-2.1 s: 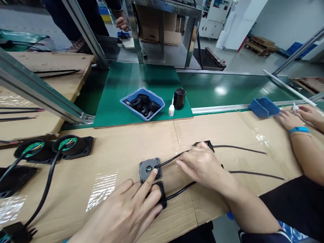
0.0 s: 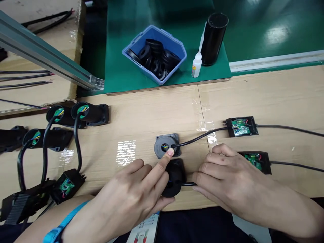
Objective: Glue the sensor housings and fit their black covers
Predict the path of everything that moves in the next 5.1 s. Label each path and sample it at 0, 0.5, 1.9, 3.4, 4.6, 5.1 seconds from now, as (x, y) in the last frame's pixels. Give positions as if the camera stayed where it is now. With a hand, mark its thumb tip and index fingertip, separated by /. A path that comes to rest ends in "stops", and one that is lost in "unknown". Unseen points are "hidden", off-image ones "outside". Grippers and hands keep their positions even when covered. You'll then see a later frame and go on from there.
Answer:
black sensor housing with cable and circuit box: (167, 146) (167, 146) (167, 146) (168, 147) (165, 145) (193, 126)
black sensor housing with cable and circuit box: (175, 178) (175, 178) (175, 178) (175, 178) (175, 178) (186, 152)
left hand: (174, 193)/(162, 176) (158, 194)/(157, 174) (151, 191)/(156, 176) (162, 160)/(162, 150) (176, 212)/(151, 153) (187, 155)/(183, 123)
right hand: (202, 178)/(199, 185) (198, 178)/(202, 182) (196, 183)/(195, 181) (202, 172)/(200, 183) (202, 185)/(204, 155) (221, 148)/(224, 142)

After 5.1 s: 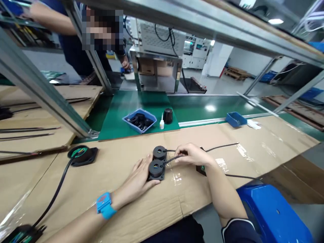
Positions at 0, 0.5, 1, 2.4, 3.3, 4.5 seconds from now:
black sensor housing with cable and circuit box: (160, 153) hidden hidden (219, 129) stops
black sensor housing with cable and circuit box: (156, 169) hidden hidden (209, 130) stops
black sensor housing with cable and circuit box: (83, 155) (83, 155) (83, 155) (144, 183) (145, 183) (144, 194)
small white glue bottle: (162, 124) (162, 124) (162, 124) (162, 124) (170, 129) (170, 158)
left hand: (158, 179)/(154, 153) (168, 187)/(170, 159) (66, 228)/(45, 203) (145, 193)/(141, 171) (145, 191)/(142, 178) (142, 194)/(142, 175)

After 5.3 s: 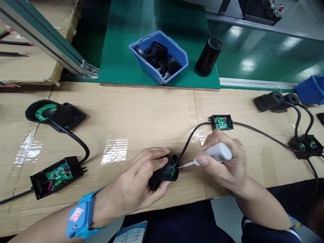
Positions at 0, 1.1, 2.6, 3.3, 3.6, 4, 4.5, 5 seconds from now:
black sensor housing with cable and circuit box: (165, 172) (164, 172) (166, 172) (172, 173) (172, 173) (172, 168) stops
small white glue bottle: (215, 154) (210, 156) (224, 151) (201, 155) (201, 152) (218, 135) (212, 83) (201, 73)
left hand: (167, 177)/(169, 163) (168, 177)/(168, 162) (170, 185)/(179, 157) (174, 182)/(182, 160) (173, 182)/(182, 160) (172, 178)/(180, 154) (171, 59)/(174, 55) (168, 73)/(173, 69)
right hand: (192, 155)/(205, 160) (188, 161)/(204, 164) (211, 153)/(210, 157) (181, 166)/(199, 163) (184, 157)/(197, 160) (219, 126)/(212, 135) (210, 77)/(210, 78) (202, 82)/(207, 73)

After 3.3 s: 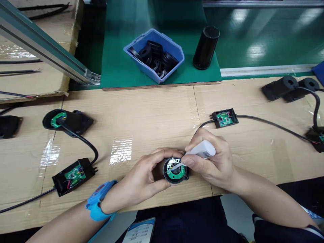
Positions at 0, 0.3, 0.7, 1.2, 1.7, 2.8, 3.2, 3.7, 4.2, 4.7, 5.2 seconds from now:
black sensor housing with cable and circuit box: (175, 170) (175, 170) (174, 165) (173, 164) (173, 164) (171, 164) (174, 162) (173, 161) (174, 164) (175, 164) (177, 164)
small white glue bottle: (200, 151) (200, 148) (216, 130) (209, 77) (197, 69) (197, 65) stops
round black cover: hidden hidden hidden hidden (161, 58) (161, 173) (172, 166) (172, 163) (172, 166) (174, 165) (177, 165)
left hand: (176, 179)/(183, 157) (176, 179)/(183, 158) (174, 176)/(180, 151) (164, 54)/(168, 51) (161, 70)/(165, 64) (168, 182)/(169, 155) (176, 177)/(183, 153) (179, 180)/(176, 154) (184, 181)/(187, 154) (181, 157)/(187, 159) (180, 178)/(176, 171)
right hand: (177, 163)/(197, 160) (180, 155)/(196, 156) (215, 120)/(211, 130) (206, 68)/(208, 69) (199, 75)/(204, 65) (196, 163)/(206, 162) (196, 163)/(205, 161) (190, 185)/(189, 167) (187, 179)/(181, 168) (184, 174)/(183, 173) (180, 170)/(177, 145)

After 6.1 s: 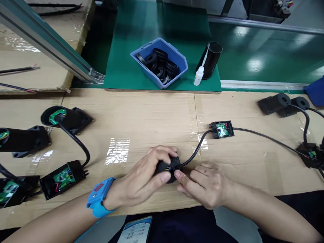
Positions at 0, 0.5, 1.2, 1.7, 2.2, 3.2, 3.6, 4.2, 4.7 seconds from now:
black sensor housing with cable and circuit box: (169, 168) (167, 172) (168, 175) (169, 173) (170, 171) (165, 169) (167, 169) (165, 171) (163, 170)
left hand: (171, 172)/(174, 165) (175, 159)/(180, 152) (166, 163)/(177, 159) unknown
right hand: (179, 184)/(178, 175) (176, 191)/(174, 181) (167, 187)/(178, 181) unknown

